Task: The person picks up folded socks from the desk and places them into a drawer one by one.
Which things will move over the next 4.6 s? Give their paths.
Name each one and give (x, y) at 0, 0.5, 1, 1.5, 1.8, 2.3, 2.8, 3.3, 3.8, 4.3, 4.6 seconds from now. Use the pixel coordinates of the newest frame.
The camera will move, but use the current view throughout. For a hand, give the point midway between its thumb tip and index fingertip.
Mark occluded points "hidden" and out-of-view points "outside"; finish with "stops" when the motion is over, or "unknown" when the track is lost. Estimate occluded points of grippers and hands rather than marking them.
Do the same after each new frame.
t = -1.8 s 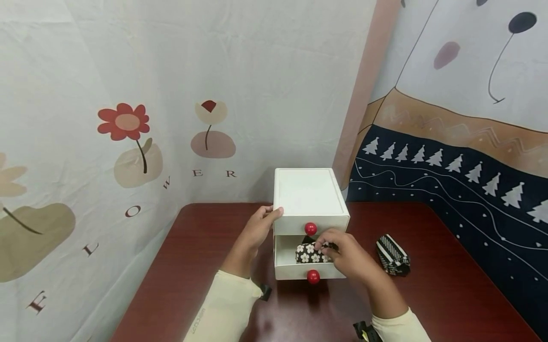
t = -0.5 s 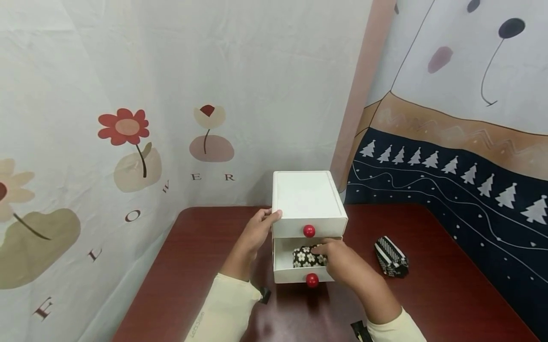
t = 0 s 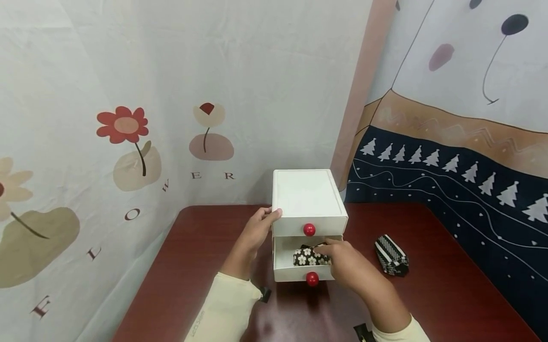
white drawer with red knob: (308, 267) (308, 267) (311, 267) (311, 265) (310, 261) (309, 253) (307, 247) stops
right hand: (319, 258) (311, 263) (308, 276) (303, 280) (302, 274) (301, 260) (300, 255) (300, 252) (299, 251) (300, 256) (299, 264)

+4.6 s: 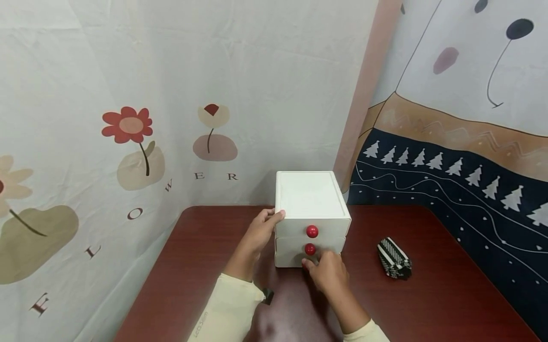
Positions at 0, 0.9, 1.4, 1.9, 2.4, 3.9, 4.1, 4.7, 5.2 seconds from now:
white drawer with red knob: (304, 261) (304, 261) (306, 263) (308, 271) (310, 278) stops
right hand: (301, 266) (300, 268) (301, 273) (303, 286) (305, 295) (365, 262) (374, 256) (380, 258) (380, 261)

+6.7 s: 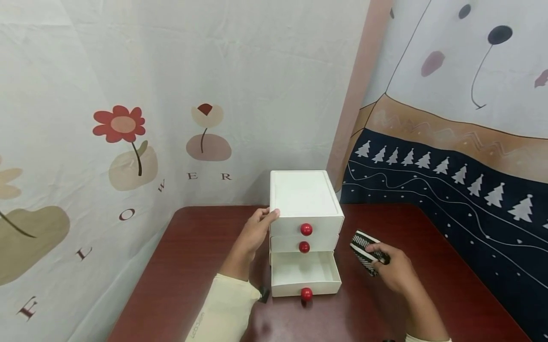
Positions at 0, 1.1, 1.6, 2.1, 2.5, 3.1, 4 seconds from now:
black and white striped folded socks: (368, 253) (339, 265) (321, 266) (309, 265) (304, 266) (299, 270) (295, 261)
right hand: (364, 257) (338, 271) (324, 274) (312, 273) (306, 275) stops

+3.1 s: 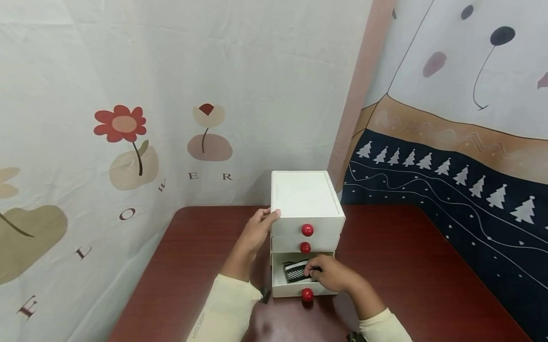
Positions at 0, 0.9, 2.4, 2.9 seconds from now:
white drawer with red knob: (306, 281) (306, 281) (302, 265) hidden

